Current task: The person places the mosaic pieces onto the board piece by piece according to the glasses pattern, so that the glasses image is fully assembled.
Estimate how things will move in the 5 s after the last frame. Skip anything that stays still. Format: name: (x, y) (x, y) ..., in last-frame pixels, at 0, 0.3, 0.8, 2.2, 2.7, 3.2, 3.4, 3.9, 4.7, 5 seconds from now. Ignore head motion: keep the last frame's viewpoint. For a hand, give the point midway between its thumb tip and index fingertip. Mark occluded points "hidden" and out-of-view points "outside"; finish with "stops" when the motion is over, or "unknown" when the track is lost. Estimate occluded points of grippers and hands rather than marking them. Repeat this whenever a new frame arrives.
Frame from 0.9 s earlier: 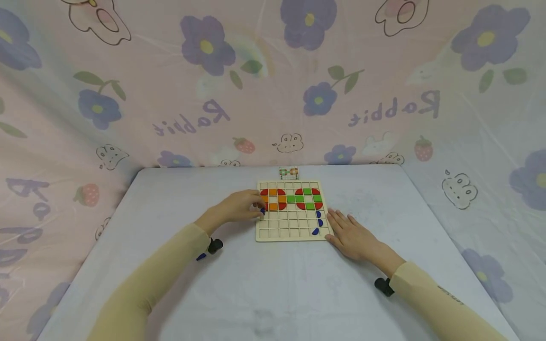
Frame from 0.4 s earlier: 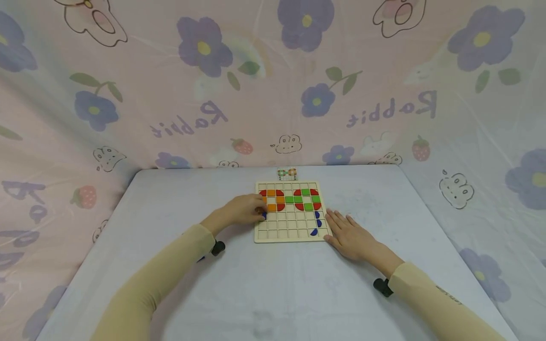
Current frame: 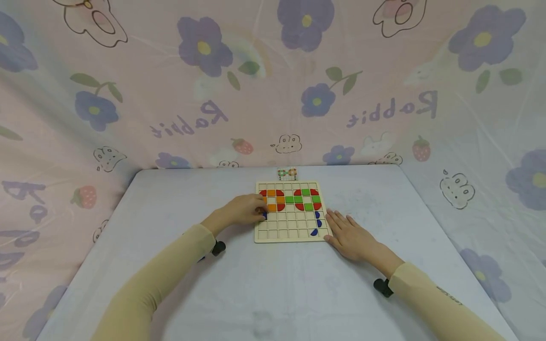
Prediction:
blue semicircle mosaic piece: hidden hidden (183, 237) (183, 239) (190, 231) (216, 226) (228, 224) (252, 222) (265, 224) (264, 224)
left hand: (268, 218) (264, 212) (220, 206) (184, 242) (191, 236) (217, 231) (230, 228) (255, 226) (266, 229) (268, 227)

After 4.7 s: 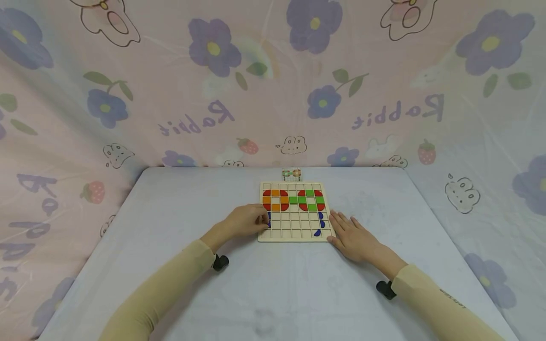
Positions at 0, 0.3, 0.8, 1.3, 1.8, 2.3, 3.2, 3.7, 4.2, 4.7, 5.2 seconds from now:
blue semicircle mosaic piece: (203, 254) (203, 254) (203, 254) (203, 254) (203, 254) (204, 254) (206, 257) (212, 253) (237, 242) (260, 234) (274, 232)
left hand: (270, 228) (272, 226) (272, 226) (253, 219) (213, 236) (203, 258) (207, 262) (215, 258) (239, 247) (263, 239) (277, 237)

